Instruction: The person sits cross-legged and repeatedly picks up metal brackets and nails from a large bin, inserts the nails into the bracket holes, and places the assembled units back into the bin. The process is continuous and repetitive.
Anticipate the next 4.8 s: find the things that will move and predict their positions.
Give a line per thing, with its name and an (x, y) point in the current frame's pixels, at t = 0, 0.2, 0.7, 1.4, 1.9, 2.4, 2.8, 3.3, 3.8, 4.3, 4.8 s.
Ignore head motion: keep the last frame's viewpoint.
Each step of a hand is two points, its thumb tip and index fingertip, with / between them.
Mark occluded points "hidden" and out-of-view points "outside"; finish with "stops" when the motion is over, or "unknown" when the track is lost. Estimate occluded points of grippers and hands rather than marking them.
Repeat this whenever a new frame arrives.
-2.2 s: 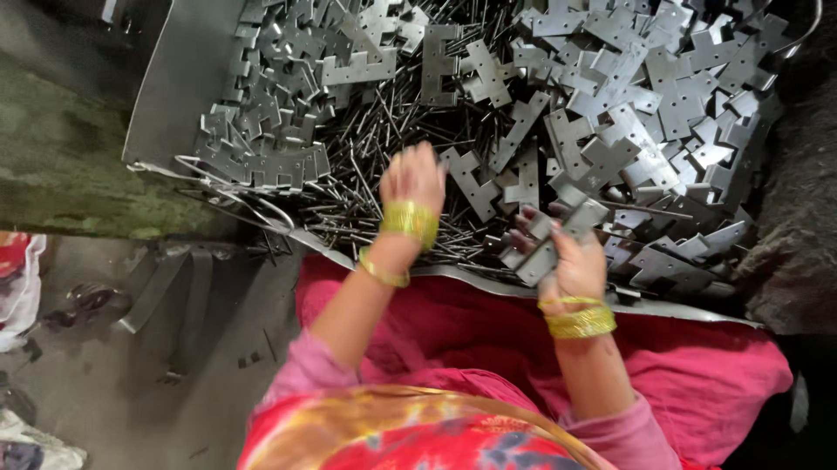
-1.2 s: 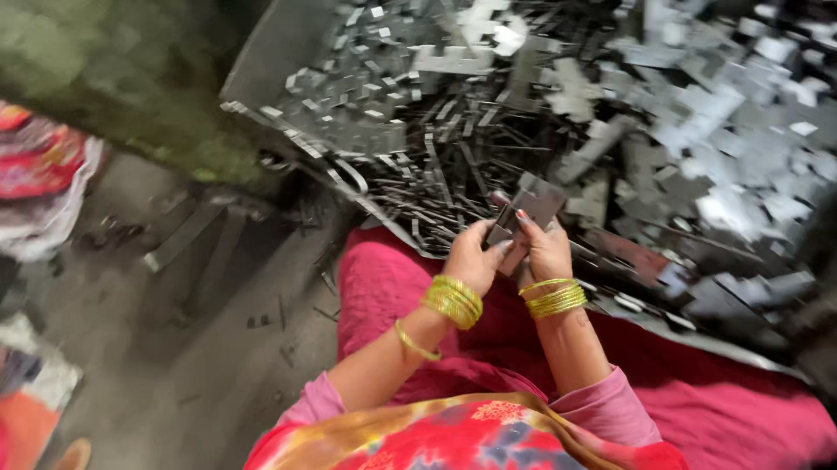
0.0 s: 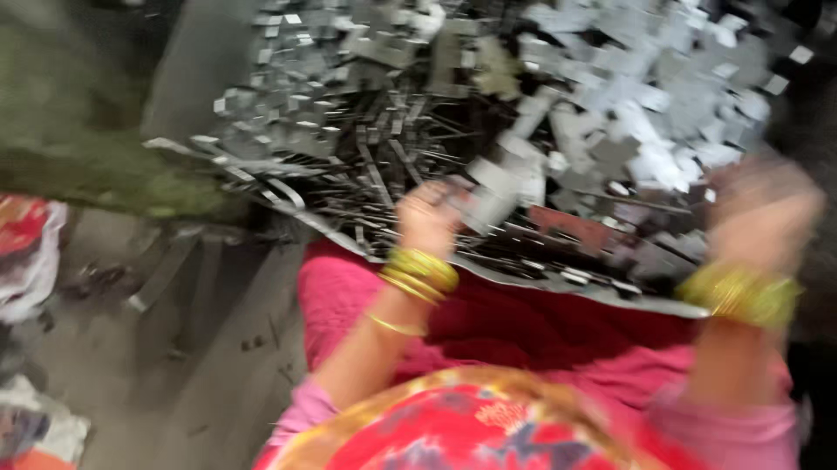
steel hinge leaf: (500, 187) (484, 198) (445, 119) (503, 201) (413, 235) (766, 154) hidden hidden hidden hidden hidden
steel hinge leaf: hidden hidden hidden hidden hidden hidden (452, 171) (430, 160) (761, 169) (548, 246) (555, 241)
left hand: (464, 196)/(464, 183) (433, 237)/(428, 225) (371, 190)/(369, 183) (470, 221)/(468, 212) (391, 233)/(396, 220) (298, 138)/(286, 136) (397, 161)/(391, 138) (328, 197)/(333, 192) (501, 190)/(478, 175) (480, 182)/(462, 186) (472, 173)/(468, 169)
right hand: (717, 157)/(725, 142) (481, 180)/(469, 168) (436, 144)/(445, 140) (512, 194)/(482, 189) (427, 218)/(436, 191) (744, 183)/(777, 181) (523, 188)/(566, 122) (443, 161)/(442, 165) (705, 153)/(714, 147) (552, 217)/(543, 203) (554, 232)/(555, 210)

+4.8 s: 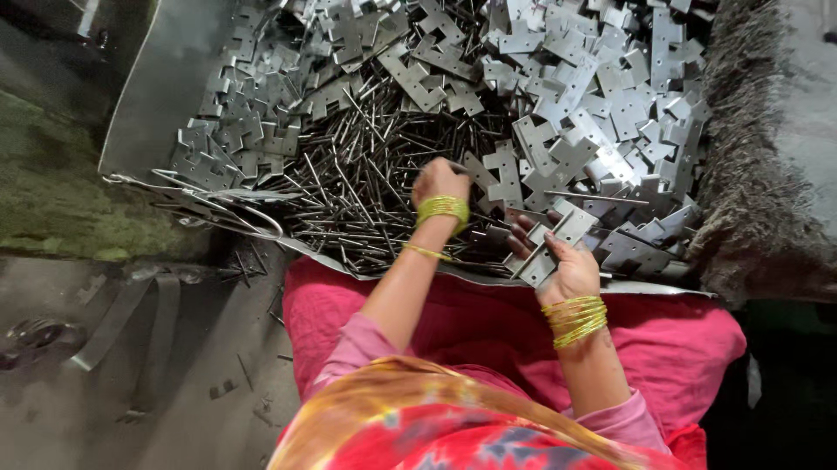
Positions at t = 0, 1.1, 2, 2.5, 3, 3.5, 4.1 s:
steel hinge leaf: (552, 243) (531, 232) (443, 260) (802, 190) hidden hidden hidden
steel hinge leaf: (500, 176) (524, 213) (431, 258) outside hidden hidden hidden
steel hinge leaf: hidden hidden hidden (380, 146) (548, 180) (427, 155) (582, 221)
left hand: (469, 180)/(465, 177) (501, 199)/(504, 194) (375, 226)/(380, 217) (358, 148)/(364, 136) (528, 140)/(543, 124) (350, 156)/(354, 153) (495, 193)/(482, 183)
right hand: (551, 234)/(551, 214) (542, 203)/(523, 189) (464, 274)/(462, 259) (795, 200)/(833, 192) (562, 175)/(555, 156) (439, 151)/(441, 159) (575, 201)/(562, 196)

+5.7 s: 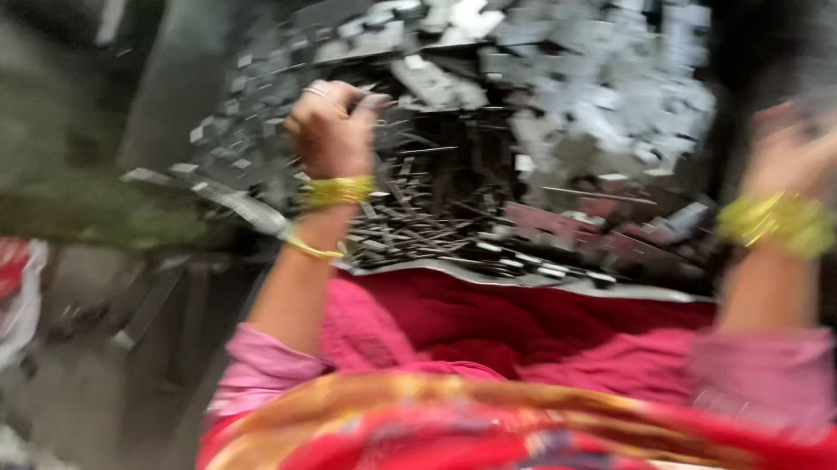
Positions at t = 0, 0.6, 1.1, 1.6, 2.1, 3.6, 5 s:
steel hinge leaf: (366, 102) (429, 154) (745, 202) (452, 244) (488, 240) hidden hidden
steel hinge leaf: hidden hidden (523, 147) (419, 221) (488, 233) hidden hidden
steel hinge leaf: hidden (342, 182) (342, 182) (342, 182) hidden (617, 141) (773, 163)
left hand: (375, 108)/(356, 110) (348, 199)/(348, 197) (527, 142)/(514, 117) (409, 243)/(395, 216) (466, 244)/(476, 220) (517, 180)/(499, 173) (526, 171)/(522, 145)
right hand: (771, 106)/(821, 88) (435, 149)/(436, 150) (706, 184)/(713, 177) (461, 213)/(444, 216) (503, 234)/(508, 204) (603, 127)/(594, 124) (815, 131)/(826, 136)

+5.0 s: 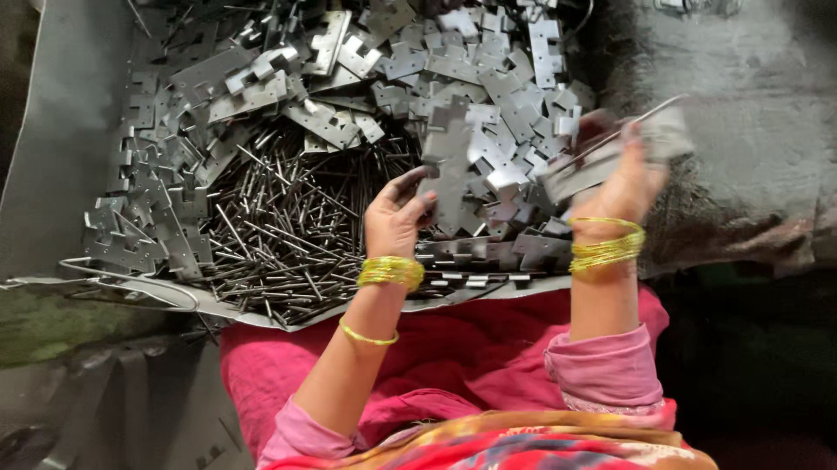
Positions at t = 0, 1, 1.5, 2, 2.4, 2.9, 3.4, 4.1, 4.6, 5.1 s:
steel hinge leaf: (617, 154) (481, 177) hidden hidden hidden hidden hidden hidden hidden hidden
steel hinge leaf: (446, 163) (481, 170) hidden hidden hidden hidden hidden hidden hidden hidden
steel hinge leaf: hidden hidden (272, 158) (372, 206) (362, 214) (493, 189) (454, 248) (380, 294) (683, 117) hidden
steel hinge leaf: hidden hidden hidden hidden hidden (391, 105) (376, 197) (376, 280) (701, 104) hidden
steel hinge leaf: hidden hidden (196, 217) (196, 217) (196, 217) (196, 217) (196, 217) (196, 217) (192, 218) (221, 210)
left hand: (430, 195)/(422, 172) (222, 216)/(212, 220) (282, 191)/(281, 196) (247, 270)/(252, 253) (301, 235)/(308, 226) (416, 116)/(418, 108) (363, 177)/(359, 166) (350, 274)/(349, 273) (219, 229)/(192, 235) (237, 210)/(222, 207)
right hand: (636, 124)/(648, 126) (507, 180)/(507, 161) (563, 131)/(587, 103) (403, 167)/(362, 173) (367, 224)/(381, 220) (475, 192)/(480, 185) (446, 226)/(438, 220) (394, 278)/(390, 256) (687, 156)/(703, 149) (517, 192)/(504, 184)

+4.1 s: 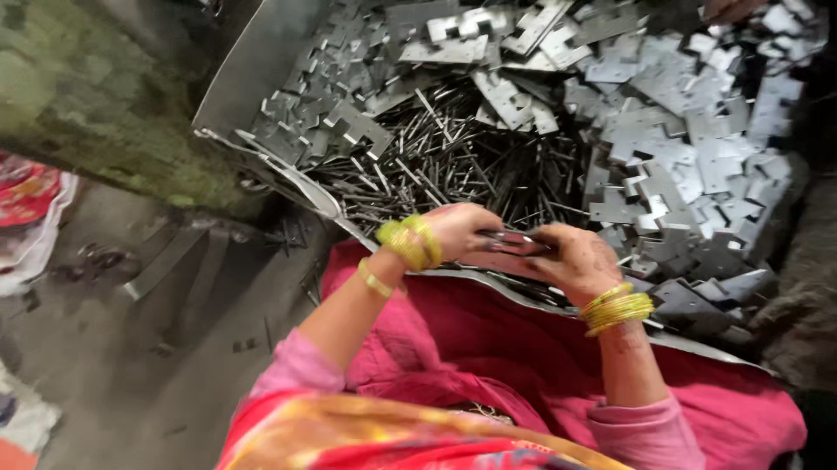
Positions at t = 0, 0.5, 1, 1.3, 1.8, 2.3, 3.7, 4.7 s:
steel hinge leaf: (510, 255) outside hidden hidden hidden hidden hidden hidden
steel hinge leaf: (513, 240) outside hidden hidden hidden hidden hidden hidden
steel hinge leaf: (358, 131) (358, 119) (390, 121) (508, 201) (481, 142) (710, 280) (486, 248) hidden
steel hinge leaf: hidden hidden hidden hidden hidden (629, 182) (491, 239) hidden
left hand: (488, 225)/(484, 224) (373, 138)/(351, 133) (400, 127)/(388, 119) (472, 237)/(475, 210) (434, 200)/(433, 191) (629, 193)/(624, 180) (460, 233)/(466, 221) (557, 230)/(553, 202)
right hand: (537, 245)/(541, 224) outside (705, 216)/(690, 202) (515, 178)/(483, 174) (491, 161)/(491, 158) (716, 250)/(703, 239) (502, 244)/(507, 221) (638, 215)/(618, 207)

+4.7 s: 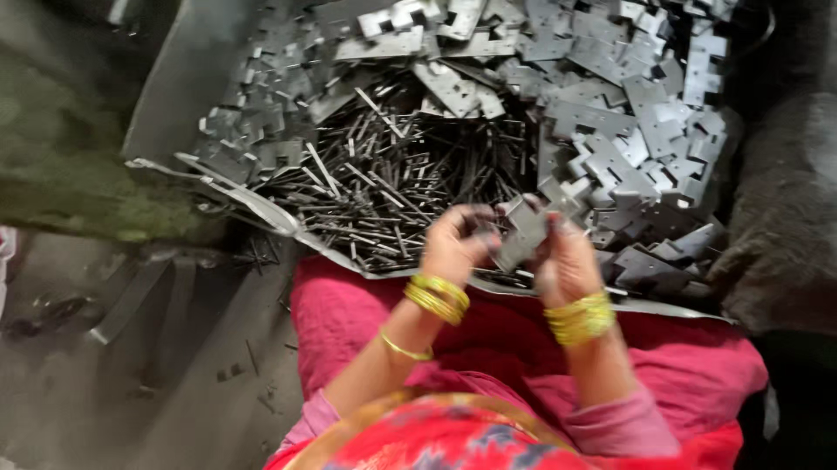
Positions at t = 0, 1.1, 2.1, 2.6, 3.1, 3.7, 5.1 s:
steel hinge leaf: (521, 232) (633, 244) (430, 244) (599, 187) outside hidden hidden
steel hinge leaf: hidden (526, 95) (433, 234) (609, 182) outside hidden hidden
steel hinge leaf: hidden hidden hidden hidden hidden (437, 173) (434, 252)
left hand: (492, 230)/(483, 203) (547, 138)/(543, 129) (406, 258)/(412, 241) (305, 150)/(302, 115) (395, 146)/(394, 134) (363, 274)/(365, 256) (424, 264)/(424, 245)
right hand: (564, 202)/(546, 197) (648, 208)/(632, 203) (452, 221)/(463, 188) (627, 207)/(634, 204) (795, 152)/(827, 155) (440, 167)/(440, 173) (443, 227)/(449, 205)

